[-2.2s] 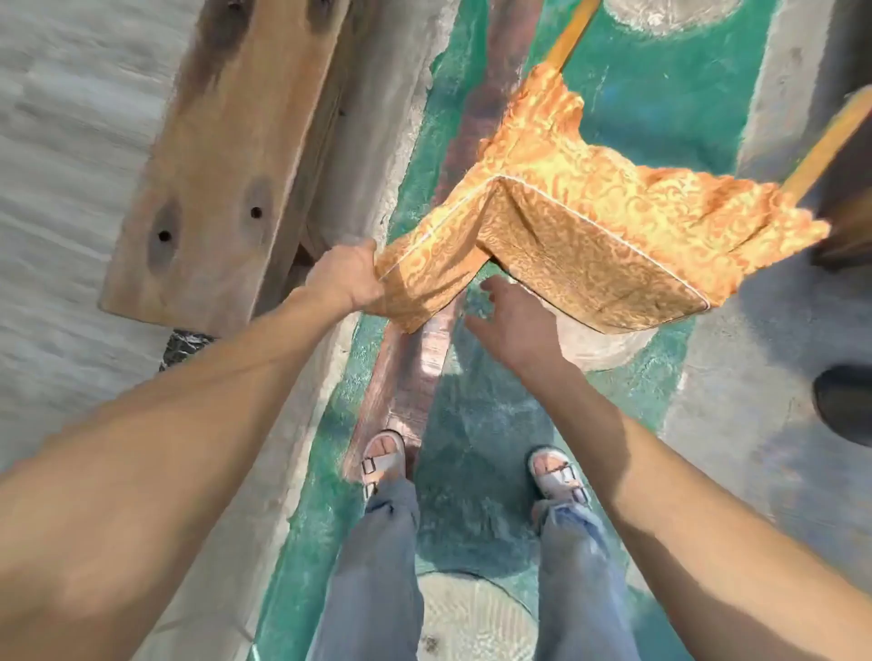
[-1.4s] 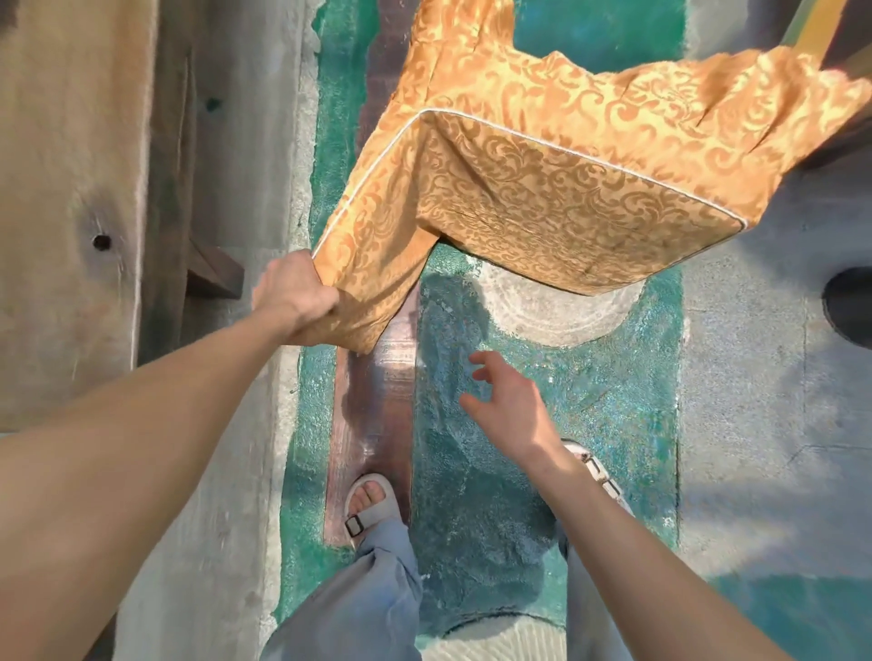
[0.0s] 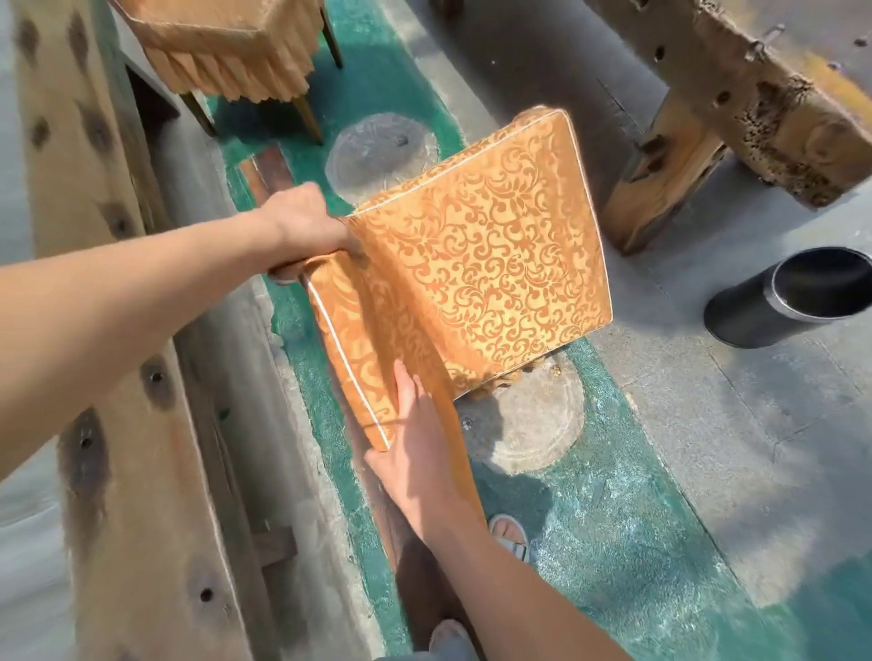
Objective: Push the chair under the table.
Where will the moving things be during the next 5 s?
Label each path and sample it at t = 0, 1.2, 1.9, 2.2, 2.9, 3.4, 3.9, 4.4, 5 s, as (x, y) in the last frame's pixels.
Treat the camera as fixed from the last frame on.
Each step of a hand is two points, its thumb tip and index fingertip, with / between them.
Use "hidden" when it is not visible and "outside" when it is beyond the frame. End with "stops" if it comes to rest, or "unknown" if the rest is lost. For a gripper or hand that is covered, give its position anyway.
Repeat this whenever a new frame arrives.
chair with orange cover: (443, 279) (407, 170) (454, 95) (463, 85) (524, 59) (559, 37) (555, 21) outside outside
left hand: (366, 253)/(335, 236) (243, 71)/(285, 77) outside outside outside outside outside outside outside
right hand: (367, 447)/(403, 357) (324, 159)/(316, 114) (408, 62)/(416, 23) (426, 45)/(437, 3) outside outside outside outside outside

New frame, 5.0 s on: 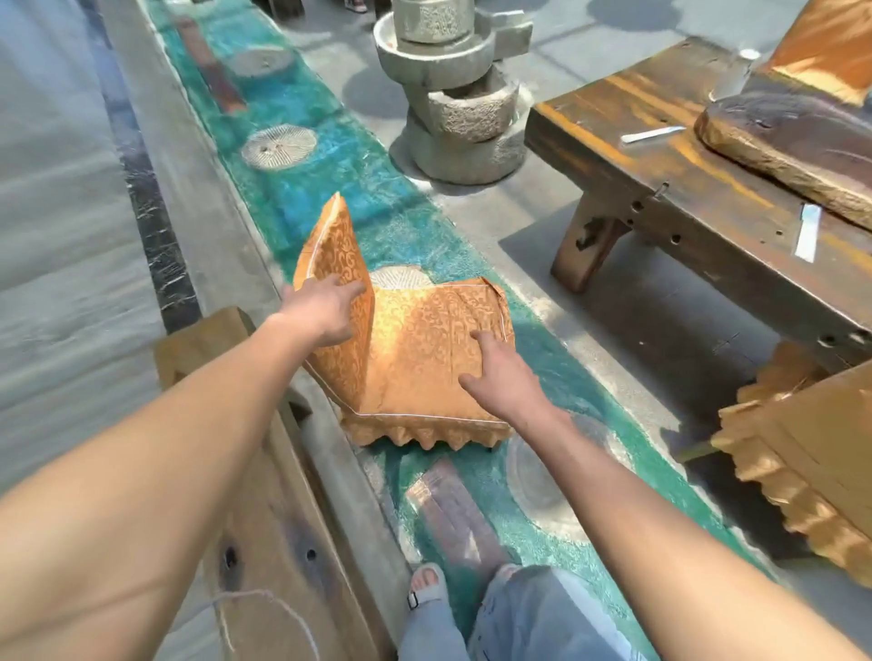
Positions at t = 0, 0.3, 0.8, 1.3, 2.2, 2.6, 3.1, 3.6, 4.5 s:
chair with orange cover: (402, 348) (402, 348) (402, 348) (402, 348) (393, 327) (402, 328) (488, 322) (589, 345) (662, 317)
left hand: (341, 329)/(362, 287) (346, 326)/(368, 284) (316, 303)/(335, 264) (295, 257)/(329, 250) (322, 248)/(344, 260) (328, 254)/(350, 266) (425, 261)/(438, 270) (544, 290)/(565, 293) (671, 236)/(691, 239)
right hand: (464, 378)/(475, 334) (444, 362)/(454, 320) (416, 340)/(427, 305) (352, 312)/(376, 301) (293, 320)/(320, 282) (311, 325)/(333, 285) (447, 340)/(451, 297) (592, 360)/(597, 330) (749, 301)/(745, 272)

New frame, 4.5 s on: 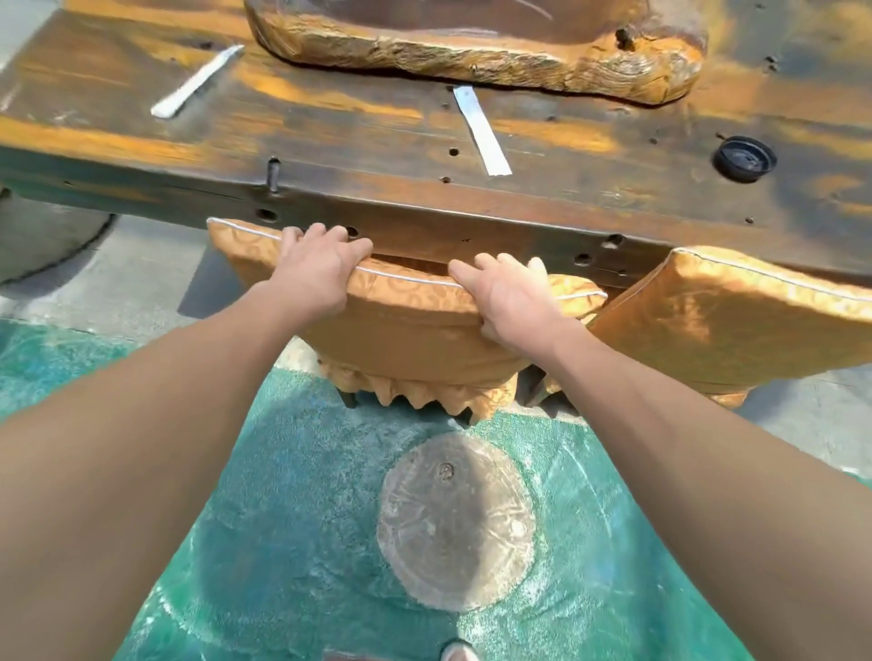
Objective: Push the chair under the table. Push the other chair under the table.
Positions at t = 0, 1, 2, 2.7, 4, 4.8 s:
chair with orange cover: (416, 327) (420, 294) (443, 330) (443, 330) hidden hidden
left hand: (326, 281)/(357, 263) (351, 236)/(374, 209) outside outside outside outside
right hand: (492, 312)/(459, 274) (497, 258)/(468, 224) (95, 16)/outside outside outside outside

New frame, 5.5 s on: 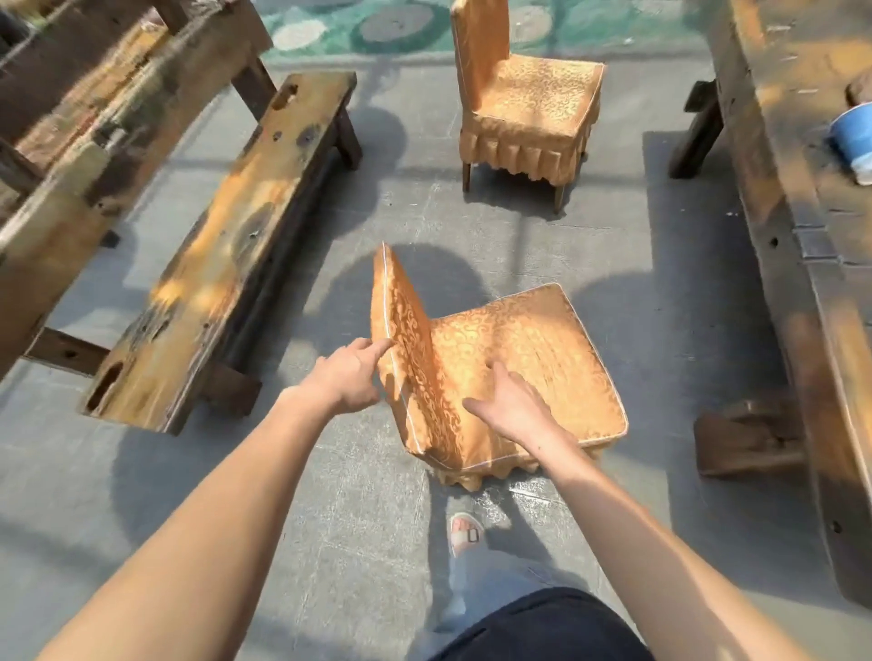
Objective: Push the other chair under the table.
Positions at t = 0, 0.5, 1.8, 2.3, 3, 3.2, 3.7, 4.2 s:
chair with orange cover: (484, 375) (477, 368) (492, 373) (538, 349) (605, 317) (623, 313) (664, 305) (693, 319)
left hand: (371, 393)/(391, 339) (348, 300)/(400, 281) (383, 308)/(403, 306) (444, 284)/(463, 278) (531, 229)/(553, 222) (559, 214)/(581, 211) (639, 187)/(661, 181) (706, 182)/(729, 179)
right hand: (458, 401)/(487, 365) (378, 390)/(426, 346) (405, 385)/(417, 379) (475, 358)/(493, 341) (564, 300)/(588, 283) (589, 290)/(614, 272) (650, 258)/(680, 242) (707, 254)/(743, 238)

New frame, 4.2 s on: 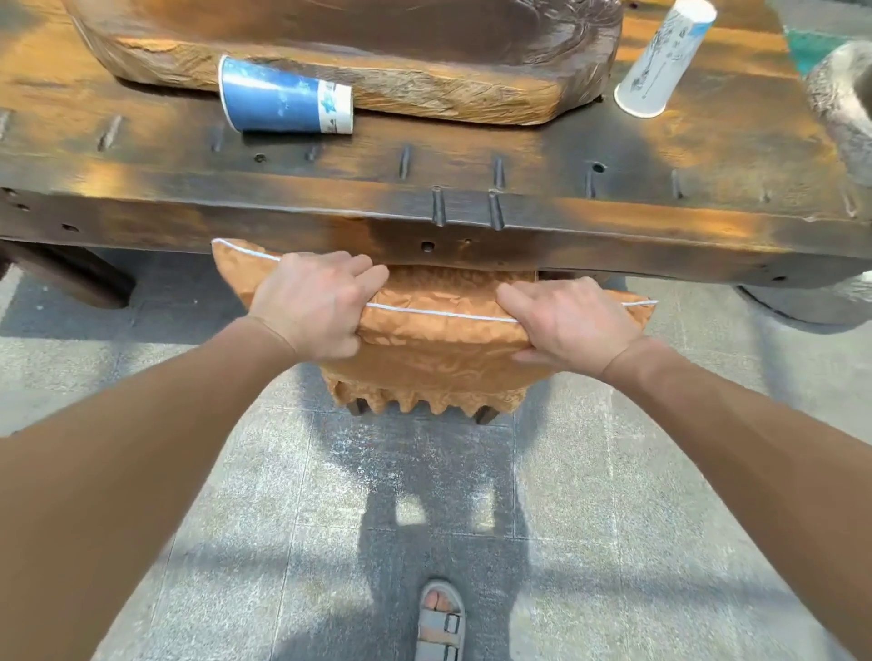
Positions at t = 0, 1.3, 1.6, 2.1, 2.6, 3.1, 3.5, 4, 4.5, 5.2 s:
chair with orange cover: (433, 334) (422, 304) stops
left hand: (342, 330)/(357, 297) (332, 390)/(354, 302) outside unknown
right hand: (513, 354)/(519, 306) (457, 355)/(480, 259) (241, 553)/(238, 421) unknown

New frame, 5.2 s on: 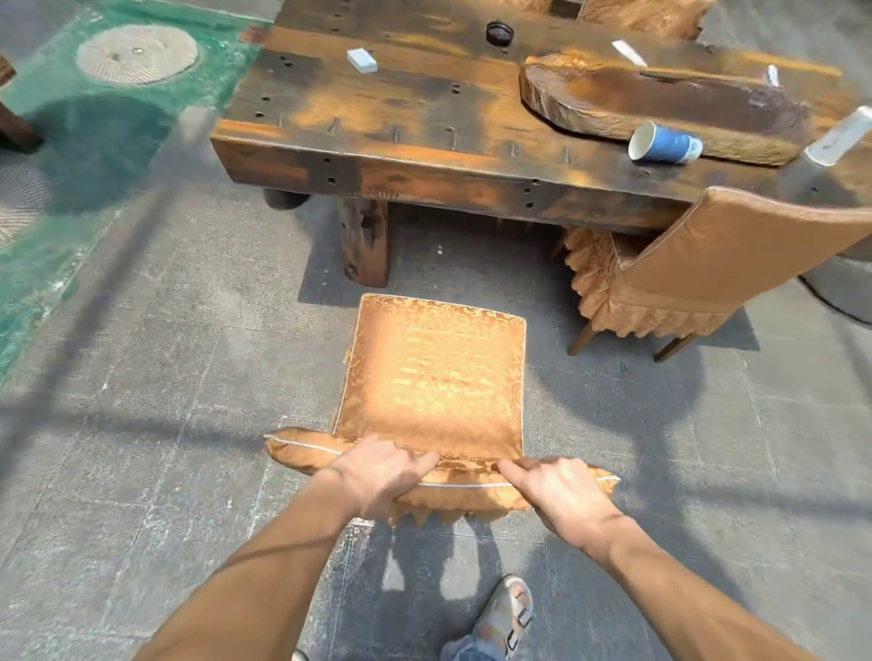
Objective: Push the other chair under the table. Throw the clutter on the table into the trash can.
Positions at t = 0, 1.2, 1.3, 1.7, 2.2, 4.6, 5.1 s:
chair with orange cover: (436, 416) (491, 304) (491, 296) (514, 288) (517, 250) (539, 212) (539, 212)
blue paper cup: (665, 143) (665, 143) (665, 143) (665, 143) (665, 143) (666, 144) (554, 105)
left hand: (394, 485)/(424, 455) (459, 283)/(478, 267) (458, 270)/(479, 255) (503, 267)/(525, 251) (492, 193)/(500, 184) (526, 146)/(520, 144) (490, 92)/(478, 87)
right hand: (564, 516)/(518, 483) (602, 293)/(573, 272) (602, 279)/(573, 256) (647, 264)/(605, 246) (605, 209)/(586, 191) (667, 143)/(641, 123) (558, 117)/(562, 87)

